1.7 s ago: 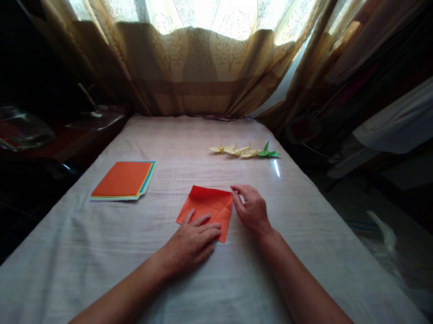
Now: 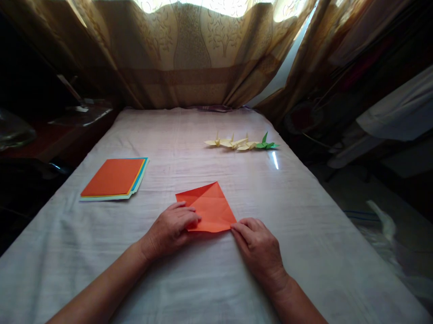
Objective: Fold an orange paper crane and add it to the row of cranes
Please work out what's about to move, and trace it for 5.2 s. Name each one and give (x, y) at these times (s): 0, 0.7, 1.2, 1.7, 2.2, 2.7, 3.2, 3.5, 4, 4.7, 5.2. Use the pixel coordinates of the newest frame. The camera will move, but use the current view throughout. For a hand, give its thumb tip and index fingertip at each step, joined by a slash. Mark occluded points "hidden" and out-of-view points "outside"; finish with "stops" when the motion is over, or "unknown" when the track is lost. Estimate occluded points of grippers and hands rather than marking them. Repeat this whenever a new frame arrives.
left hand: (195, 228)/(198, 226) (201, 229)/(223, 229) (222, 253)/(227, 225) (220, 260)/(226, 229) (221, 266)/(224, 229) (221, 266)/(225, 229) (221, 264)/(225, 229) (221, 264)/(226, 227) (221, 264)/(225, 228) (226, 265)/(228, 228) (204, 264)/(210, 228)
right hand: (234, 228)/(232, 230) (236, 224)/(236, 230) (237, 226)/(236, 231) (238, 224)/(237, 231) (238, 223)/(238, 229) (239, 224)/(238, 229) (242, 222)/(240, 221) (230, 221)/(233, 219) (233, 221)/(234, 220) stops

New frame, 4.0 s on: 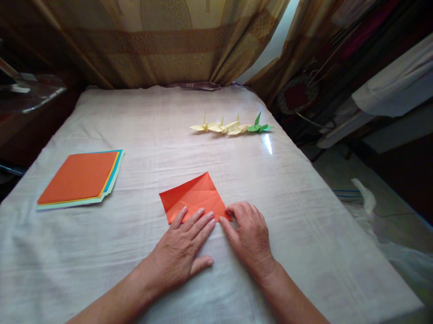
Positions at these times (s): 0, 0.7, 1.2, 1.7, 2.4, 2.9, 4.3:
orange origami sheet: (194, 199) (194, 199) (197, 201) (198, 203) (199, 208) (197, 211) (192, 203)
left hand: (214, 263)/(217, 224) (220, 263)/(220, 223) (195, 265)/(201, 225) (176, 234)/(176, 213) (182, 200)/(191, 193) (176, 235)/(186, 219) (181, 240)/(189, 222)
right hand: (225, 215)/(227, 214) (229, 216)/(231, 213) (227, 217)/(230, 214) (229, 192)/(221, 188) (210, 210)/(213, 213) (213, 223)/(208, 222) (198, 199)/(205, 203)

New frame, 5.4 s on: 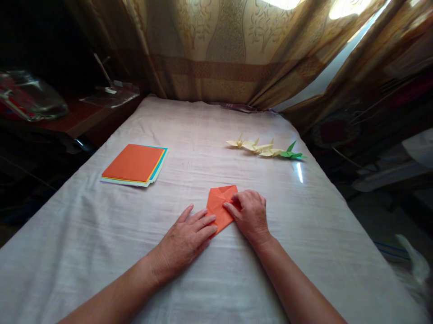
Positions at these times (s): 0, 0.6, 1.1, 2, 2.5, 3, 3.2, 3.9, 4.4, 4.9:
orange origami sheet: (221, 206) (223, 205) (219, 202) (218, 211) (218, 212) (218, 211) (223, 213) (221, 216) (228, 219) (231, 217)
left hand: (210, 238)/(218, 232) (209, 239)/(217, 232) (209, 240)/(218, 230) (193, 258)/(196, 254) (211, 200)/(222, 196) (192, 202)/(198, 201) (190, 215)/(203, 211) (219, 215)/(222, 202) (217, 227)/(216, 202) (206, 229)/(214, 220)
right hand: (227, 200)/(233, 203) (233, 205)/(248, 186) (217, 220)/(211, 202) (225, 213)/(230, 193) (234, 218)/(228, 199) (235, 214)/(232, 214) (250, 214)/(245, 214) (223, 218)/(225, 200) (236, 249)/(236, 224) (250, 249)/(242, 243)

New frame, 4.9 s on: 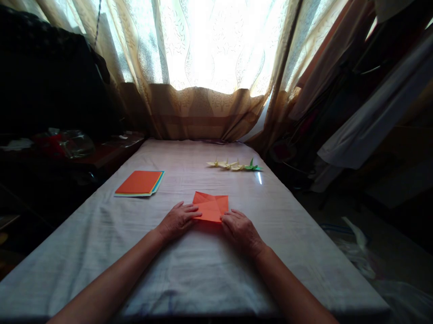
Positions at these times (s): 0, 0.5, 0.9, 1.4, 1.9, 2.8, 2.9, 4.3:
orange origami sheet: (211, 208) (213, 213) (214, 214) (216, 215) (215, 216) (215, 210) (213, 209) (205, 211)
left hand: (195, 221)/(201, 216) (201, 215)/(200, 217) (201, 212)/(200, 190) (216, 237)/(218, 216) (212, 230)/(212, 215) (198, 215)/(204, 217) (195, 210)/(199, 212) (206, 231)/(206, 220)
right hand: (223, 223)/(220, 223) (226, 218)/(224, 220) (232, 216)/(234, 207) (230, 216)/(229, 207) (224, 232)/(222, 213) (230, 216)/(227, 218) (231, 214)/(226, 217) (217, 233)/(210, 217)

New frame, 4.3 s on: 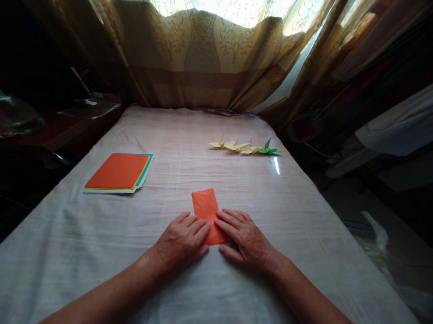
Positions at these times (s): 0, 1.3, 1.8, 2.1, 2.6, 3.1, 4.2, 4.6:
orange origami sheet: (208, 215) (208, 213) (207, 208) (206, 205) (206, 205) (207, 208) stops
left hand: (209, 244)/(209, 228) (200, 233)/(205, 226) (196, 220)/(202, 202) (209, 241)/(214, 219) (211, 243)/(214, 219) (211, 241)/(213, 219) (211, 234)/(212, 208) (207, 222)/(212, 208)
right hand: (224, 245)/(214, 224) (221, 226)/(214, 223) (213, 204)/(216, 193) (211, 202)/(216, 190) (214, 202)/(217, 190) (219, 202)/(215, 192) (218, 200)/(217, 188) (219, 202)/(218, 189)

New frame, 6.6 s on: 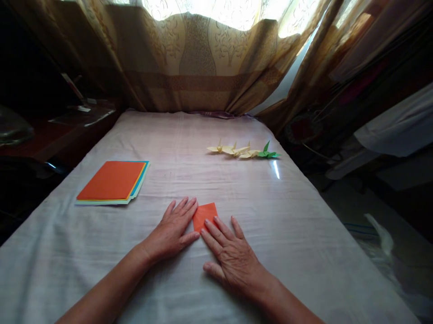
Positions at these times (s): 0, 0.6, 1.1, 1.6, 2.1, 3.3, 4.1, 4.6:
orange origami sheet: (205, 216) (205, 218) (221, 213) (220, 218) (222, 213) stops
left hand: (196, 233)/(200, 206) (195, 232)/(196, 201) (200, 231)/(208, 227) (201, 235)/(204, 231) (197, 221)/(197, 220) (213, 247)/(220, 229) (214, 246)/(219, 228) (193, 238)/(200, 225)
right hand: (204, 267)/(200, 233) (216, 221)/(215, 214) (222, 225)/(218, 225) (219, 234)/(216, 233) (224, 224)/(226, 232) (239, 230)/(227, 226) (230, 240)/(222, 228) (233, 242)/(226, 231)

